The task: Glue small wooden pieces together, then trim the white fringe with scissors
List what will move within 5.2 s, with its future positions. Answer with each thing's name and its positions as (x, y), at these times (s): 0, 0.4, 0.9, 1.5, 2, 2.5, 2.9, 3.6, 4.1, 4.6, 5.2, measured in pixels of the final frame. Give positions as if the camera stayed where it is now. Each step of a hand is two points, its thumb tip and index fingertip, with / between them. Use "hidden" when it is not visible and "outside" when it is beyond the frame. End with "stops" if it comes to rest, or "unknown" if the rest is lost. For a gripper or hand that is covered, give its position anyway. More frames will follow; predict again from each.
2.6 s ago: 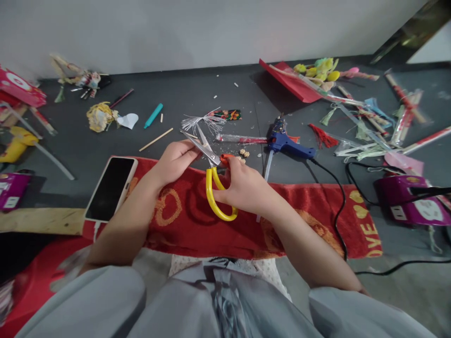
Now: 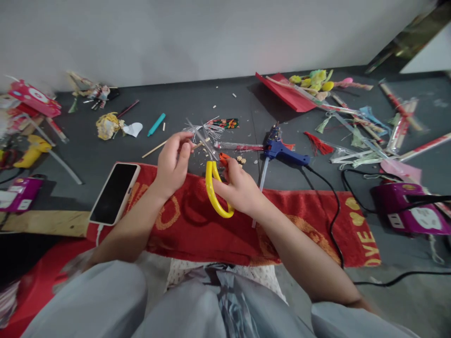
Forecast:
scissors with yellow and orange handles: (215, 161) (225, 151) (223, 155) (220, 159) (220, 159) (219, 158) (218, 159) (214, 163) (215, 165) (212, 169) (211, 168)
flat wooden stick: (197, 146) (202, 130) (198, 131) (199, 134) (200, 135) (198, 135) (193, 139) (192, 150) stops
left hand: (189, 145)/(192, 142) (206, 158)/(205, 142) (231, 202)/(219, 145) (226, 204)/(223, 153) (225, 205)/(222, 153) (227, 206)/(223, 151) (211, 191)/(210, 138) (196, 150)/(195, 152) (197, 153)/(199, 153) (193, 153)/(199, 154) (194, 152)/(196, 158)
right hand: (205, 180)/(220, 171) (208, 161)/(215, 168) (206, 168)/(211, 171) (199, 175)/(208, 170) (199, 177)/(209, 169) (199, 175)/(210, 170) (207, 173)/(217, 166) (210, 178)/(220, 158) (209, 180)/(219, 161) (207, 192)/(216, 169) (206, 190)/(217, 177)

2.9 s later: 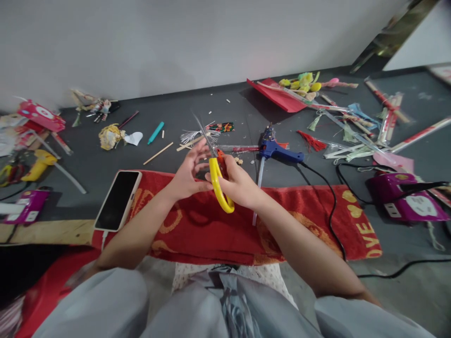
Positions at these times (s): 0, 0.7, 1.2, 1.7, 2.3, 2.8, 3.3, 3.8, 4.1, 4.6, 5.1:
scissors with yellow and orange handles: (216, 161) (212, 165) (213, 167) (211, 171) stops
flat wooden stick: (191, 144) (191, 154) (193, 154) (191, 153) (193, 154) (193, 156) (193, 157) (195, 157) (195, 156) (194, 157) (196, 161)
left hand: (210, 191)/(207, 142) (195, 154)/(194, 156) (195, 156)/(198, 156) (192, 157)/(197, 157) (192, 156)/(195, 162) (195, 157)/(199, 163) (196, 159)/(200, 163) (198, 159)/(201, 164) (197, 159)/(199, 165) (198, 157)/(198, 166) (201, 162)/(197, 173)
right hand: (206, 175)/(215, 168) (209, 179)/(218, 160) (208, 182)/(217, 163) (207, 193)/(215, 171) (206, 191)/(216, 179) (201, 189)/(216, 175) (208, 187)/(219, 178) (208, 187)/(220, 179) (209, 187)/(221, 180) (208, 186)/(220, 174) (207, 189)/(223, 174)

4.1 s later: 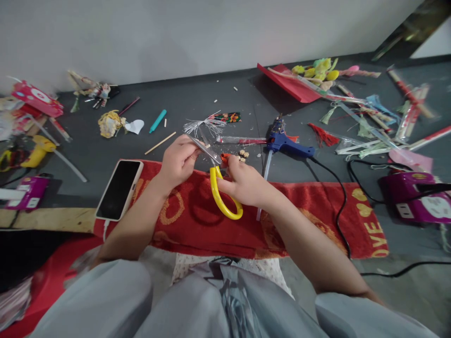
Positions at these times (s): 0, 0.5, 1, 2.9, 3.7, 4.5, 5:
scissors with yellow and orange handles: (218, 165) (217, 164) (217, 165) hidden (219, 158) (225, 153) (217, 158)
flat wooden stick: (199, 146) (198, 147) (200, 152) hidden (196, 138) (199, 135) (198, 147)
left hand: (201, 149)/(203, 156) (202, 147)/(202, 158) (206, 153)/(200, 165) (226, 189)/(221, 141) (228, 203)/(228, 144) (208, 188)/(212, 131) (200, 148)/(200, 154)

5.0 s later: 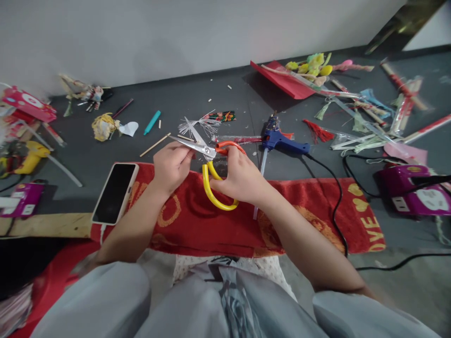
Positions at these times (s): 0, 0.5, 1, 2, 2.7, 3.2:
scissors with yellow and orange handles: (211, 159) (214, 162) (214, 163) (216, 168) (217, 167) (216, 164)
left hand: (193, 149)/(195, 154) (198, 153)/(202, 159) (200, 153)/(200, 160) (200, 154)/(194, 167) (199, 154)/(197, 166) (199, 152)/(200, 165)
right hand: (211, 179)/(217, 153) (211, 179)/(219, 158) (210, 177)/(219, 163) (210, 181)/(223, 172) (210, 181)/(225, 172) (208, 179)/(220, 164)

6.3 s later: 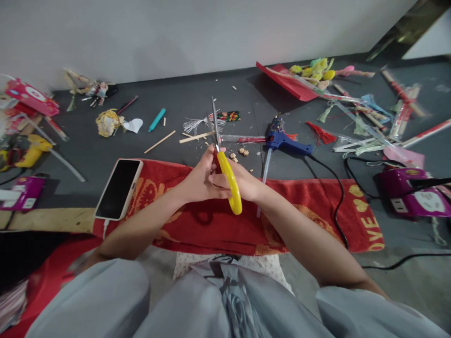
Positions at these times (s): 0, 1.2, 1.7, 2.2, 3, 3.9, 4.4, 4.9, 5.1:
left hand: (234, 202)/(230, 147) (231, 204)/(230, 148) (232, 202)/(229, 150) (218, 187)/(217, 136) (200, 147)/(200, 151) (198, 148)/(196, 156) (197, 149)/(199, 157) (197, 138)/(201, 141) (197, 140)/(199, 136)
right hand: (205, 176)/(214, 174) (210, 179)/(216, 174) (210, 179)/(216, 175) (212, 169)/(221, 161) (217, 176)/(228, 165) (214, 178)/(228, 171) unknown

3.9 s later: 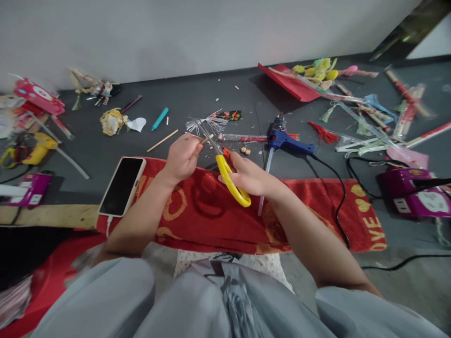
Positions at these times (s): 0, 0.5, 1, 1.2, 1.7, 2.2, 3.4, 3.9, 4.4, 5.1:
scissors with yellow and orange handles: (221, 157) (222, 156) (223, 155) (220, 156) (222, 156) (221, 156) (222, 158) (222, 158) (223, 159) (231, 148)
flat wooden stick: (204, 141) (204, 141) (197, 135) (193, 135) (200, 136) (201, 137) (202, 137) (203, 138) (204, 140) (202, 128)
left hand: (200, 146)/(198, 154) (199, 146)/(201, 155) (199, 137)/(203, 139) (199, 138)/(202, 135) (202, 142)/(203, 146) (202, 142)/(205, 147) (204, 139)/(204, 149) (206, 141)/(203, 155) (206, 141)/(206, 152) (195, 129)/(202, 131)

